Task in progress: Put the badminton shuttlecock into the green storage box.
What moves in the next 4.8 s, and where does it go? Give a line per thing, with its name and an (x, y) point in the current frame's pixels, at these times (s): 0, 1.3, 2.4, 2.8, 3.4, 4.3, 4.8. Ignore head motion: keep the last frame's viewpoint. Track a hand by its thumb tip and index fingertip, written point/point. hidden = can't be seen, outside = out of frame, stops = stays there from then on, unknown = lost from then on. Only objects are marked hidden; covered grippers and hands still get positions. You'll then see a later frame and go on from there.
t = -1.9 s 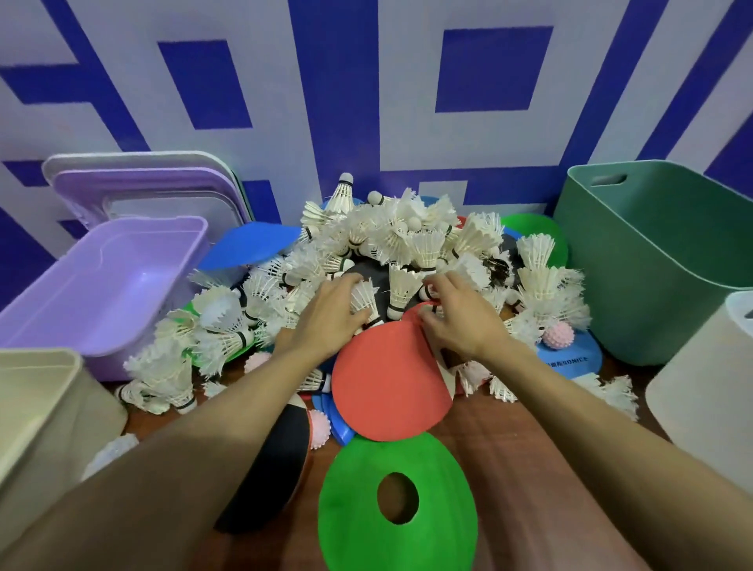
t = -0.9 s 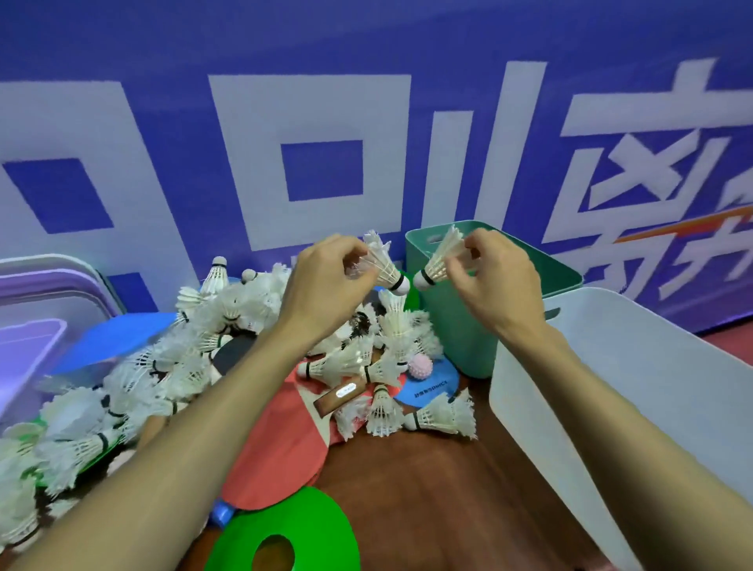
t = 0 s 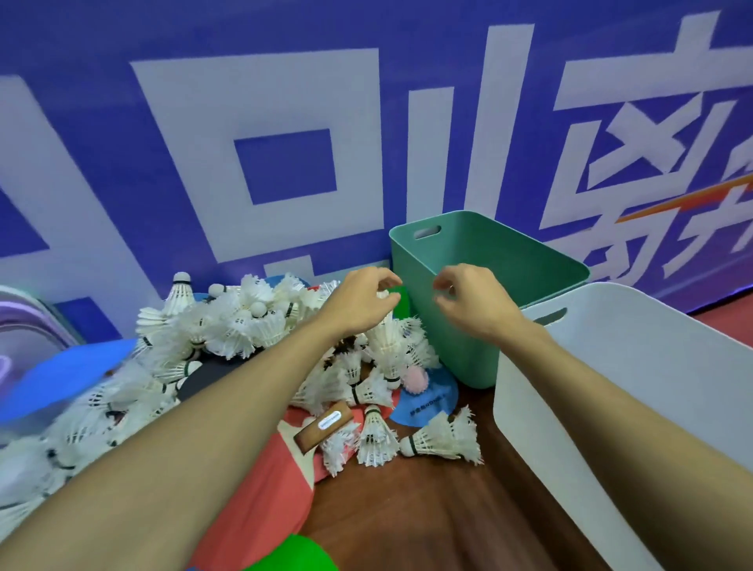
white shuttlecock: hidden (251, 332) (461, 286) hidden hidden hidden hidden
white shuttlecock: hidden hidden hidden hidden (304, 314) (458, 249) (461, 285)
white shuttlecock: hidden hidden hidden (325, 330) (318, 327) (500, 268) (496, 300)
left hand: (398, 292)/(401, 283) (256, 335)/(252, 328) (447, 277)/(449, 255) (316, 308)/(324, 293) (301, 325)/(289, 322) (458, 265)/(452, 238) (458, 276)/(453, 254)
right hand: (441, 295)/(435, 291) (327, 335)/(322, 339) (489, 282)/(483, 275) (367, 318)/(368, 310) (323, 319)/(333, 322) (514, 262)/(521, 259) (518, 279)/(510, 265)

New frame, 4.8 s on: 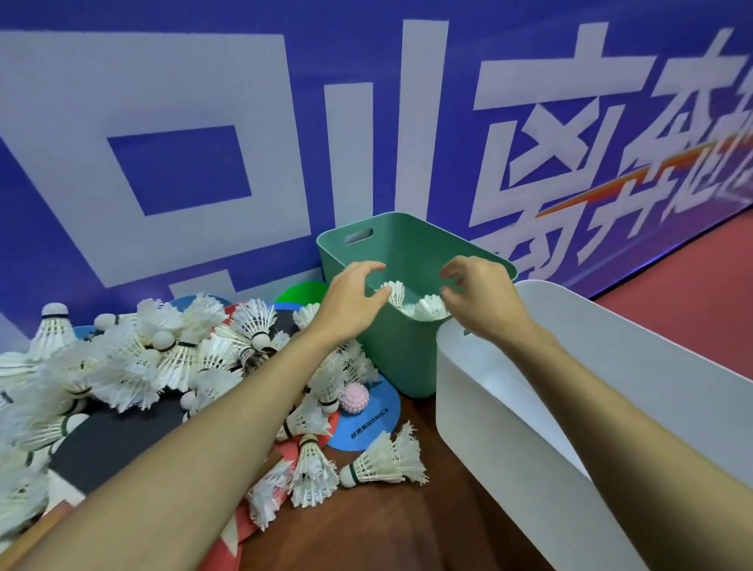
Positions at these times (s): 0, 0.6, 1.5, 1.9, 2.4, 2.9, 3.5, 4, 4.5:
black-feathered shuttlecock: (255, 370) (255, 370) (231, 336) (279, 291) (396, 263) hidden hidden hidden hidden
white shuttlecock: hidden (308, 361) (296, 339) (363, 275) (425, 276) hidden hidden hidden hidden
white shuttlecock: hidden hidden hidden hidden hidden hidden (139, 381) (179, 361) (306, 255)
white shuttlecock: hidden hidden hidden hidden hidden hidden (239, 337) (237, 331) (359, 242)
left hand: (389, 285)/(383, 261) (239, 355)/(248, 343) (223, 324)/(239, 313) (279, 278)/(288, 262) (386, 256)/(384, 231) (283, 326)/(296, 312) (126, 376)/(145, 350) (155, 344)/(161, 340) (282, 243)/(288, 240)
right hand: (449, 284)/(441, 269) (321, 344)/(315, 329) (304, 319)/(311, 315) (374, 260)/(390, 257) (439, 261)/(440, 254) (332, 320)/(328, 309) (241, 338)/(246, 303) (246, 319)/(253, 323) (372, 234)/(376, 239)

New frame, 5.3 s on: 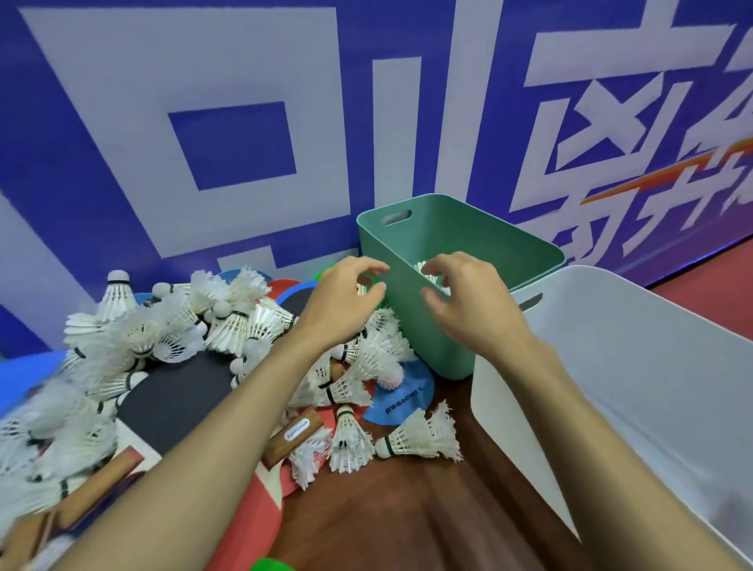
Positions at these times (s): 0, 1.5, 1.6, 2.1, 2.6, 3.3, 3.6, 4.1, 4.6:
white shuttlecock: hidden (363, 285) (370, 257) (429, 238) hidden hidden hidden hidden hidden
white shuttlecock: (441, 432) (392, 311) (408, 275) (453, 264) hidden hidden hidden hidden hidden
white shuttlecock: hidden hidden hidden hidden hidden hidden (310, 374) (387, 241) (424, 257)
white shuttlecock: (406, 438) (406, 438) (406, 438) (406, 438) (406, 438) (384, 431) (383, 397) (453, 237) hidden
left hand: (381, 282)/(390, 266) (361, 291)/(360, 295) (367, 265)/(368, 263) (420, 236)/(425, 215) (371, 293)/(378, 281) (305, 395)/(313, 384) (319, 364)/(312, 359) (362, 234)/(364, 234) (416, 255)/(416, 233)
right hand: (425, 284)/(424, 267) (412, 298)/(410, 299) (430, 262)/(431, 265) (475, 241)/(471, 232) (416, 288)/(410, 273) (398, 416)/(401, 409) (394, 378)/(397, 379) (467, 227)/(470, 234) (472, 260)/(465, 260)

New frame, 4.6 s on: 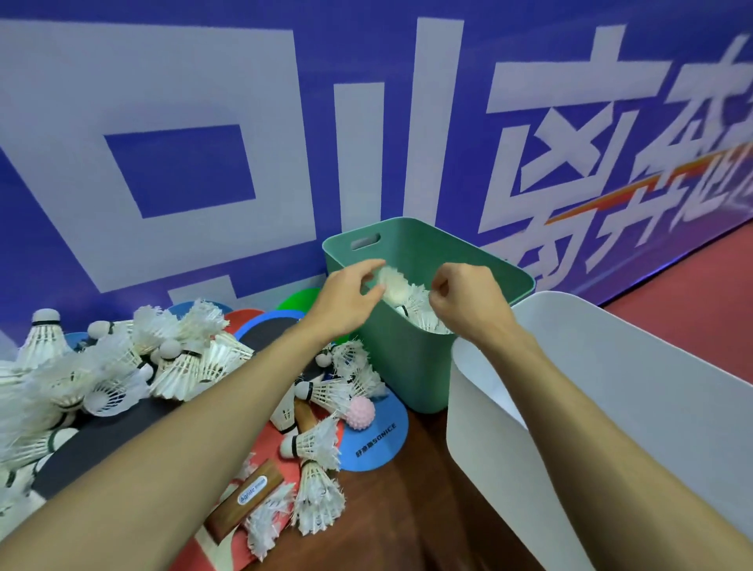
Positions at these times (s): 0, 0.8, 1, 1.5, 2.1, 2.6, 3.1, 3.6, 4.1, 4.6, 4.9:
white shuttlecock: (214, 473) (214, 473) (222, 483) (203, 477) (350, 273) hidden hidden hidden hidden hidden hidden
white shuttlecock: (313, 444) (313, 444) (311, 439) (284, 415) (412, 271) hidden hidden hidden hidden hidden hidden
white shuttlecock: hidden hidden hidden hidden hidden hidden (211, 416) (209, 416) (206, 416) (364, 264) (410, 268)
white shuttlecock: (284, 412) (284, 412) (284, 412) (284, 412) (284, 412) (284, 412) (284, 412) (272, 407) (273, 399) (429, 266) (441, 280)
left hand: (384, 285)/(383, 261) (227, 460)/(251, 441) (223, 473)/(252, 439) (226, 451)/(206, 447) (346, 261)/(333, 266) (380, 284)/(385, 265) (255, 338)/(268, 321) (228, 430)/(213, 404) (216, 398)/(214, 394) (357, 259)/(353, 251) (406, 267)/(407, 254)
right hand: (442, 289)/(434, 289) (312, 408)/(330, 405) (313, 440)/(334, 434) (303, 416)/(295, 394) (429, 251)/(427, 245) (424, 301)/(417, 294) (310, 347)/(307, 324) (276, 406)/(279, 396) (269, 379)/(293, 390) (436, 255)/(448, 265) (451, 273)/(457, 284)

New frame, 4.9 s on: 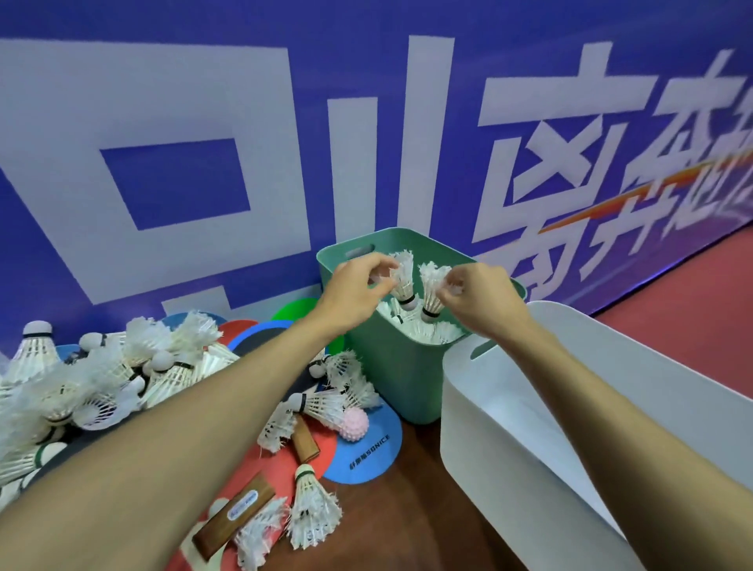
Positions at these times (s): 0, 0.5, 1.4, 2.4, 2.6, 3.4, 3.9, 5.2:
white shuttlecock: (278, 426) (278, 426) (278, 423) (358, 284) (388, 277) hidden hidden hidden
white shuttlecock: (319, 406) (319, 406) (308, 401) (426, 282) (439, 292) hidden hidden hidden
white shuttlecock: (286, 366) (286, 366) (286, 366) (286, 366) (286, 366) (286, 366) (281, 366) (366, 264)
white shuttlecock: (340, 367) (340, 367) (340, 367) (340, 367) (340, 367) (340, 367) (329, 367) (451, 268)
left hand: (398, 278)/(399, 265) (326, 325)/(338, 310) (270, 411)/(259, 412) (346, 271)/(348, 261) (368, 278)/(376, 258) (294, 348)/(306, 330) (281, 360)/(284, 335) (353, 272)/(349, 253)
right hand: (443, 283)/(449, 294) (385, 315)/(379, 313) (323, 396)/(334, 396) (442, 271)/(445, 259) (452, 277)/(449, 270) (363, 325)/(358, 317) (327, 369)/(331, 359) (455, 263)/(458, 233)

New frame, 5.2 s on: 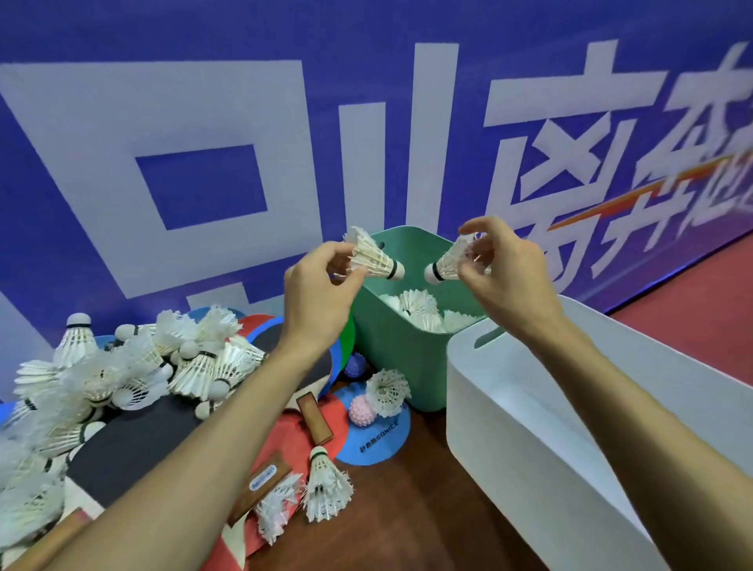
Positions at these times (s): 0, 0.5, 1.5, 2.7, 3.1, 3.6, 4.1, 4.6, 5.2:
white shuttlecock: (196, 372) (196, 372) (196, 369) (386, 253) hidden hidden hidden hidden hidden
white shuttlecock: (387, 392) (387, 392) (321, 384) (433, 270) (408, 296) hidden hidden hidden hidden
white shuttlecock: (232, 369) (232, 369) (232, 369) (232, 369) (232, 369) (232, 369) (232, 367) (214, 342) (351, 256)
white shuttlecock: (238, 402) (238, 402) (238, 402) (238, 402) (238, 402) (238, 402) (243, 402) (260, 377) (413, 281)
left hand: (362, 264)/(358, 247) (370, 290)/(376, 272) (221, 384)/(203, 351) (388, 264)/(371, 237) (370, 290)/(364, 269) (205, 379)/(213, 361) (230, 384)/(221, 371) (207, 371)/(199, 344) (346, 281)/(336, 254)
right hand: (457, 255)/(459, 228) (432, 294)/(432, 265) (341, 374)/(335, 365) (444, 256)/(443, 251) (422, 289)/(417, 276) (291, 363)/(288, 356) (251, 397)/(257, 396) (264, 358)/(263, 359) (432, 267)/(425, 260)

